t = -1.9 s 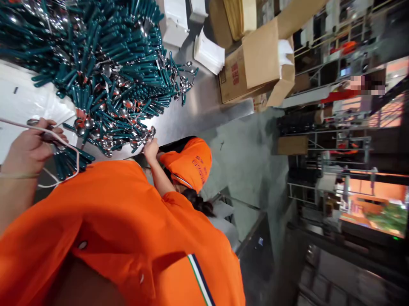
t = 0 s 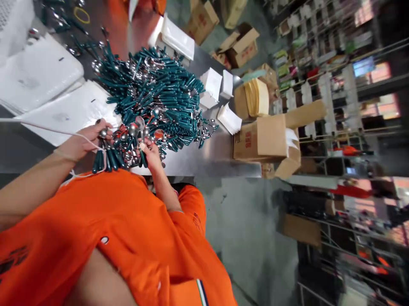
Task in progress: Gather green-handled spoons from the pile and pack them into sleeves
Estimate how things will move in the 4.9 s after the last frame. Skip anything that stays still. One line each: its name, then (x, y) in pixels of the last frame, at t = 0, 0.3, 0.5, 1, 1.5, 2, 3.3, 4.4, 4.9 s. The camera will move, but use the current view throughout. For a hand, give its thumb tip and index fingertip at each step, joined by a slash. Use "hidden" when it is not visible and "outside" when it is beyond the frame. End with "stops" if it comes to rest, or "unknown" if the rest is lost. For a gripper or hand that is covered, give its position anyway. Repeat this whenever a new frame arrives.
bunch of green-handled spoons: (110, 151) (108, 154) (107, 156) (109, 157) (112, 159) (111, 157) (98, 115) (112, 132) (113, 132)
left hand: (103, 122)/(109, 127) (86, 112)/(110, 126) (109, 133)/(107, 127) (109, 124)/(110, 132) (113, 133)/(113, 132) (114, 140)/(113, 134) (98, 113)/(95, 102) (114, 109)/(122, 109) unknown
right hand: (136, 139)/(137, 141) (111, 147)/(116, 148) (111, 147)/(114, 150) (115, 145)/(114, 149) (116, 146)/(114, 145) (116, 148)/(116, 144) (137, 131)/(137, 132) (108, 137)/(114, 138) (104, 137)/(119, 117)

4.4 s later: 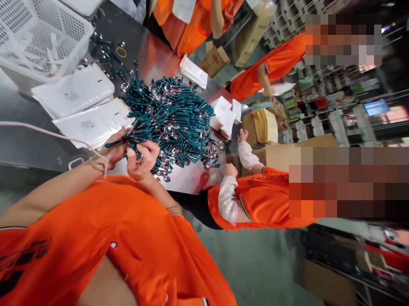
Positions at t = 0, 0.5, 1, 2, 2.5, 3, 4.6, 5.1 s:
bunch of green-handled spoons: (130, 140) (130, 141) (125, 139) (99, 155) (83, 154) (87, 165) (100, 157) (119, 155)
right hand: (125, 145)/(129, 146) (122, 144)/(138, 129) (136, 142)/(146, 133) (132, 155)/(130, 151) (125, 146)/(114, 137) (129, 149)/(118, 141) (173, 125)/(183, 115) (107, 154)/(110, 161)

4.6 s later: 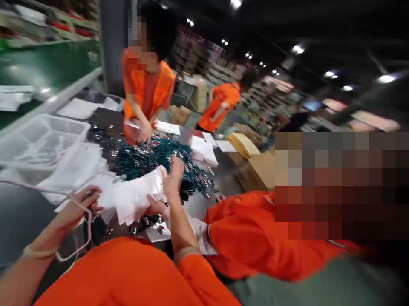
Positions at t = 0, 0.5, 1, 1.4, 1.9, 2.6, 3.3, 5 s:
bunch of green-handled spoons: (95, 217) (113, 210) (147, 198) (134, 200) (107, 212) hidden hidden hidden
white packaging sleeve: hidden hidden hidden (74, 206) (62, 213) (72, 217) (91, 207) (104, 205)
left hand: (109, 196)/(102, 192) (128, 187)/(117, 189) (105, 179)/(106, 182) (111, 197)/(107, 202) (92, 212)/(96, 212) (101, 221)/(107, 209) (96, 198)/(89, 201) (98, 199)/(88, 202)
right hand: (156, 169)/(162, 159) (101, 212)/(105, 221) (136, 211)/(142, 212) (131, 213)/(136, 209) (112, 227)/(114, 223) (107, 215)/(108, 215) (114, 198)/(98, 185) (137, 180)/(142, 184)

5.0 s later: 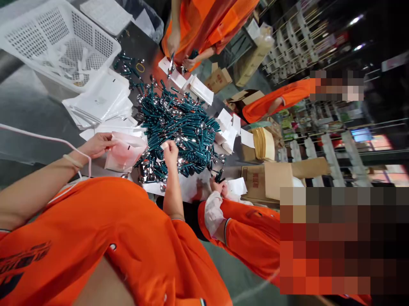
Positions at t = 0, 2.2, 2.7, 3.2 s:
right hand: (162, 141)/(165, 147) (118, 121)/(120, 131) (83, 121)/(89, 120) (126, 182)/(125, 182)

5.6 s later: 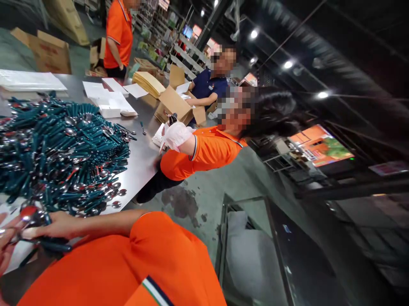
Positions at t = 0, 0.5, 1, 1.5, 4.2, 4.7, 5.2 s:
bunch of green-handled spoons: hidden hidden (37, 245) (36, 251) (20, 239) (14, 232) outside

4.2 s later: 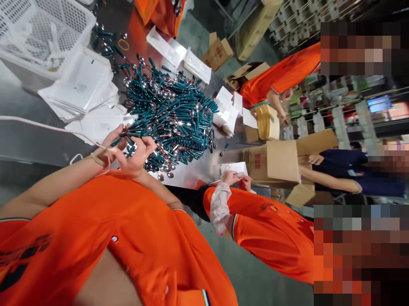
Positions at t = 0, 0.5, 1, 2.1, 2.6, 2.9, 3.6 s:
bunch of green-handled spoons: (127, 143) (130, 138) (91, 124) (114, 152) (119, 147) (143, 152) (137, 146)
left hand: (122, 126)/(129, 122) (131, 124)/(131, 128) (80, 99)/(77, 93) (120, 122)/(111, 126) (125, 126)/(119, 126) (129, 124)/(126, 124) (126, 141)/(121, 138)
right hand: (111, 146)/(127, 137) (113, 145)/(132, 129) (140, 149)/(138, 149) (113, 151)/(118, 146) (107, 160)/(118, 158) (132, 161)/(139, 159) (134, 160)/(139, 156)

